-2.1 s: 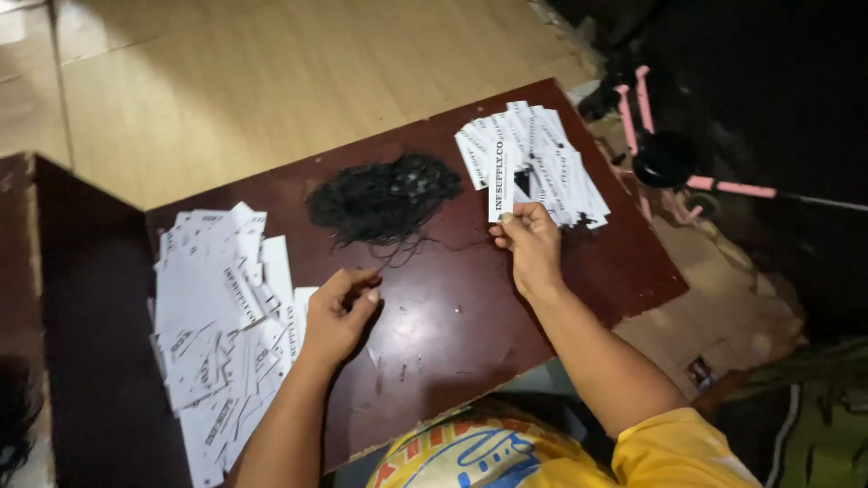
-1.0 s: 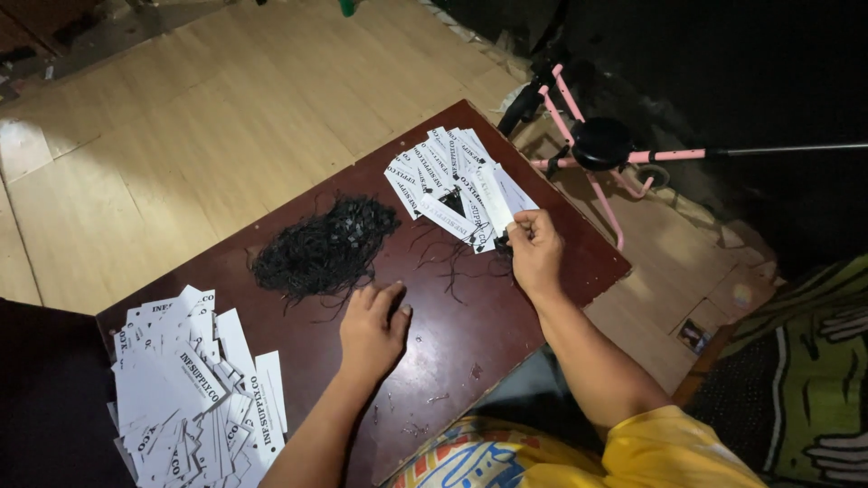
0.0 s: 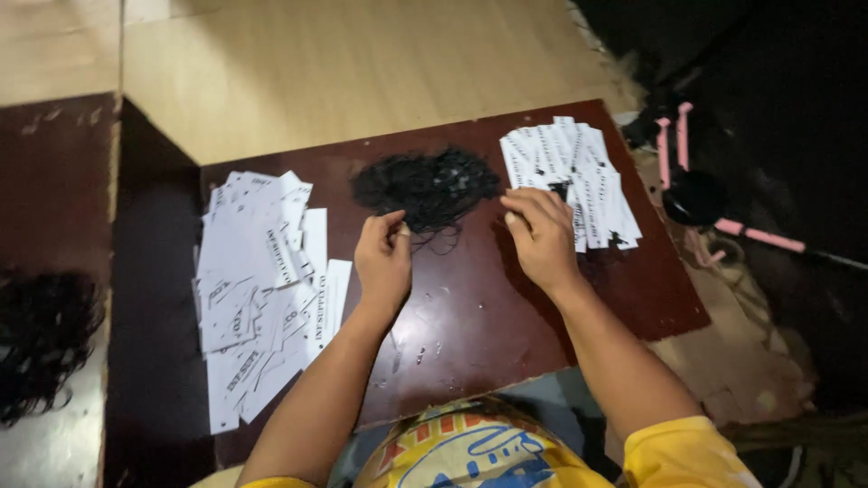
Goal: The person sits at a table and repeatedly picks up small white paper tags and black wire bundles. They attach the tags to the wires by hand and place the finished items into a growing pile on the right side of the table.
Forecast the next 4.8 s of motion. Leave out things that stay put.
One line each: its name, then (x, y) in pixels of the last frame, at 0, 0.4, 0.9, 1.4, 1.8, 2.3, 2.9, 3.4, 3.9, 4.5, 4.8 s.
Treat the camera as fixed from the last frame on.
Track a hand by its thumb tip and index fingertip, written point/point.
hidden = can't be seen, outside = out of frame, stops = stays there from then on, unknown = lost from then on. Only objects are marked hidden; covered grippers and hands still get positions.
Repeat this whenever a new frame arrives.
white paper tag: hidden hidden hidden hidden hidden hidden hidden hidden hidden (276, 226) (358, 244)
black tag string: hidden hidden hidden (456, 231) (461, 238) (488, 209) (432, 231) (437, 261) (443, 273) (445, 270) (439, 278)
left hand: (401, 228)/(403, 217) (428, 253)/(432, 241) (451, 268)/(446, 246) (451, 255)/(442, 218) (447, 250)/(449, 242) (402, 225)/(406, 224) (400, 228)/(402, 219) (439, 255)/(442, 233) (369, 226)/(362, 220) (276, 224)/(270, 233) (348, 227)/(344, 221)
right hand: (510, 215)/(502, 204) (470, 225)/(469, 224) (465, 227)/(467, 220) (464, 227)/(467, 228) (481, 224)/(482, 224) (526, 190)/(527, 184) (461, 238)/(453, 232) (440, 264)/(440, 261) (444, 255)/(446, 264) (445, 250)/(448, 260) (433, 259)/(437, 266)

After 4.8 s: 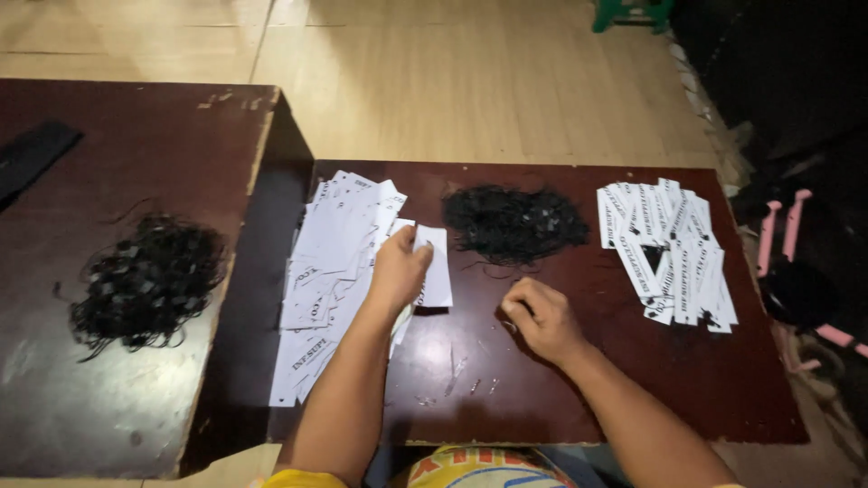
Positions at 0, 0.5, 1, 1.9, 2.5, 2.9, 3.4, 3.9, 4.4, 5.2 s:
white paper tag: (433, 266) (351, 224) (461, 296) (497, 314) (495, 326) (490, 330) (499, 335) stops
black tag string: (507, 320) (507, 320) (510, 313) (518, 299) stops
left hand: (428, 249)/(425, 241) (349, 231)/(340, 231) (471, 267)/(482, 270) (502, 283)/(517, 284) (504, 288)/(513, 292) (507, 301)/(513, 299) (511, 294)/(517, 294) (517, 296)/(517, 294) (516, 301)/(516, 298) (510, 301)/(518, 297)
right hand: (505, 299)/(507, 307) (507, 300)/(509, 309) (514, 294)/(513, 301) (521, 287)/(520, 291) (515, 296)/(518, 298) (513, 299)/(517, 302) (515, 299)/(517, 302) (521, 296)/(520, 300) (515, 304)/(520, 308) (516, 302)/(518, 305)

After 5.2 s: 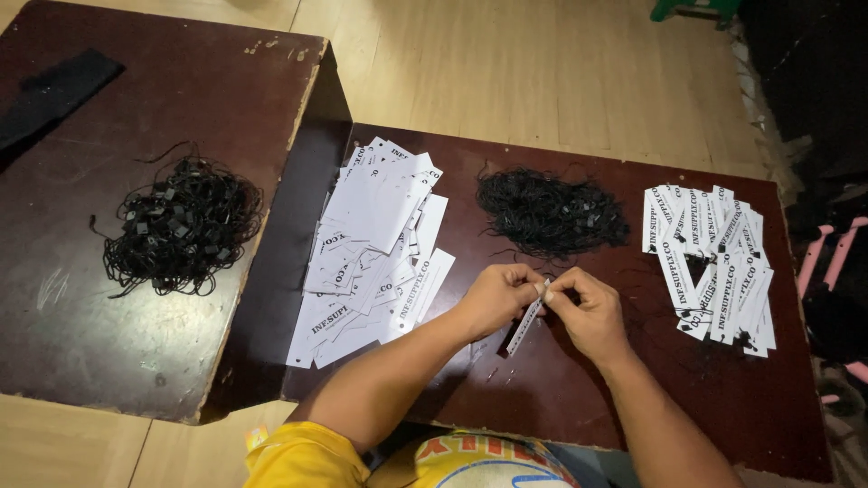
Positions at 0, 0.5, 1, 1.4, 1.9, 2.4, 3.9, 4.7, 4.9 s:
white paper tag: (526, 321) (523, 307) (527, 310) (528, 315) (527, 309) (530, 302) (633, 226) (679, 272) (716, 270)
black tag string: (547, 296) (553, 286) (550, 290) (548, 291) (549, 294) (543, 294) (558, 258) (630, 323) (637, 314)
left hand: (540, 290)/(548, 287) (533, 279)/(547, 276) (539, 279)/(549, 278) (543, 284)/(548, 283) (542, 287)/(546, 286) (537, 289)/(540, 295) (499, 232)/(493, 238) (566, 346)/(587, 326) (562, 344)/(583, 316)
right hand: (546, 292)/(549, 296) (561, 279)/(558, 282) (554, 281)/(555, 285) (549, 286)/(554, 288) (546, 290)/(553, 291) (540, 296)/(550, 294) (621, 257)/(628, 262) (707, 296)/(722, 294) (705, 309)/(726, 307)

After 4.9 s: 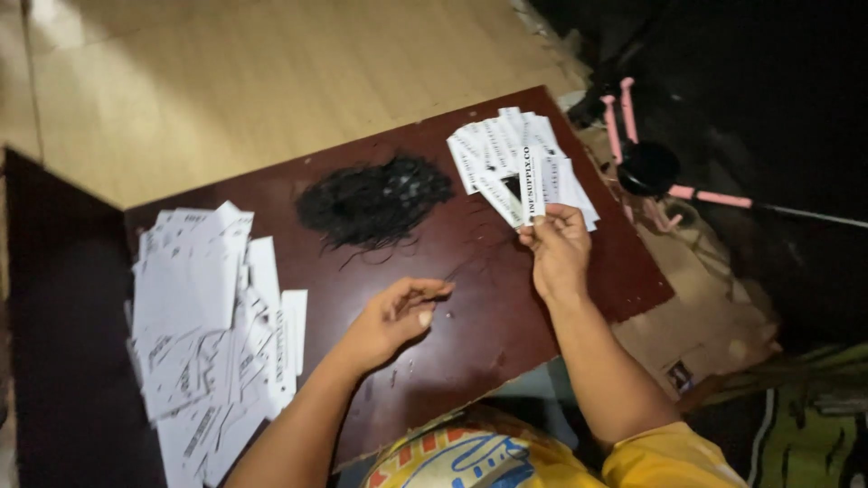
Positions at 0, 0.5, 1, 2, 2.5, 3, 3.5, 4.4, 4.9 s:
white paper tag: (529, 183) (562, 186) hidden hidden hidden hidden hidden hidden hidden
black tag string: (495, 249) (544, 245) hidden hidden hidden hidden hidden hidden hidden
black tag string: hidden hidden hidden (397, 258) (404, 216) (390, 255) (397, 290) stops
left hand: (432, 319)/(441, 283) (433, 336)/(447, 300) (360, 262)/(363, 248) (400, 272)/(395, 237) (331, 242)/(332, 240) (377, 268)/(374, 244) (385, 273)/(380, 231) (219, 283)/(206, 285) (233, 275)/(216, 275)
right hand: (537, 218)/(550, 209) (577, 217)/(585, 204) (427, 227)/(421, 221) (401, 254)/(402, 251) (458, 201)/(450, 193) (411, 252)/(399, 241) (395, 283)/(393, 272) (384, 269)/(388, 278) (383, 268)/(387, 274)

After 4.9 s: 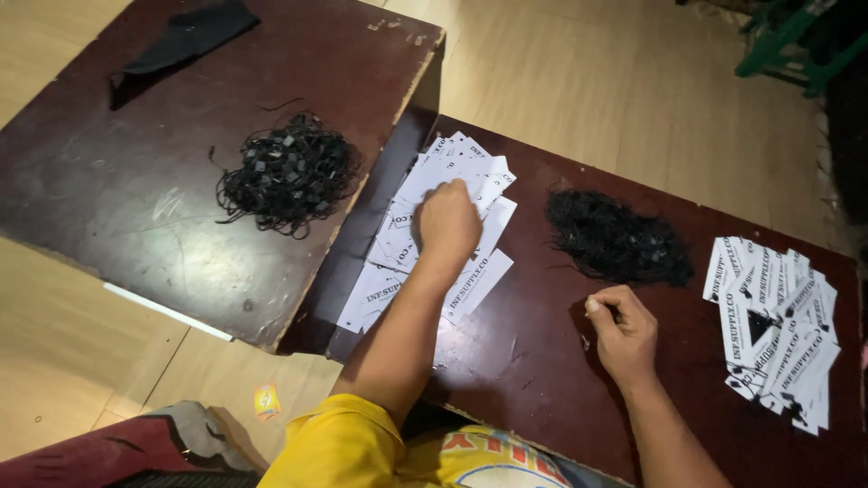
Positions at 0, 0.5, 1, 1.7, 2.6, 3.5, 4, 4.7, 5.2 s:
white paper tag: hidden (494, 179) (541, 255) (565, 302) (562, 313) (566, 312) (647, 255) (664, 252) (706, 275)
black tag string: (587, 325) (586, 325) (587, 320) (594, 308) (590, 311) (589, 303) (593, 276) (613, 314) (631, 329)
left hand: (468, 210)/(460, 201) (496, 205)/(496, 180) (545, 241)/(540, 247) (577, 288)/(596, 274) (586, 291)/(593, 293) (582, 292)/(578, 300) (557, 238)/(546, 243) (586, 342)/(589, 333) (592, 343)/(599, 335)
right hand: (591, 297)/(588, 304) (587, 299)/(586, 302) (592, 297)/(589, 301) (596, 291)/(599, 291) (592, 297)/(595, 298) (589, 304)/(592, 294) (636, 289)/(641, 287) (663, 291)/(665, 290) (703, 315)/(707, 314)

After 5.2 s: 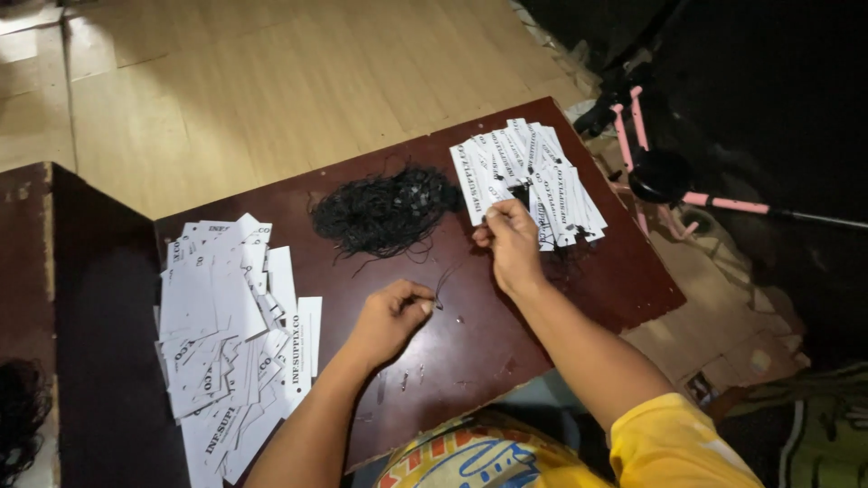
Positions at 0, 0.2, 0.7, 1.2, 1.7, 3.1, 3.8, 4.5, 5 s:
white paper tag: (469, 184) (557, 188) (571, 196) hidden hidden hidden hidden hidden hidden
black tag string: (452, 267) (518, 255) (546, 256) hidden hidden hidden hidden hidden hidden
black tag string: hidden hidden hidden hidden (419, 235) (412, 271) (411, 238) (401, 269) (404, 274)
left hand: (429, 305)/(431, 294) (404, 287)/(406, 277) (402, 287)/(403, 277) (364, 265)/(365, 255) (370, 262)/(370, 254) (415, 286)/(408, 250) (346, 254)/(336, 264) (396, 273)/(386, 260) (394, 271)/(392, 266)
right hand: (490, 213)/(492, 211) (547, 218)/(552, 216) (577, 216)/(586, 202) (451, 200)/(445, 192) (461, 223)/(449, 226) (422, 269)/(421, 259) (462, 227)/(450, 223) (407, 285)/(391, 253) (406, 273)/(407, 276)

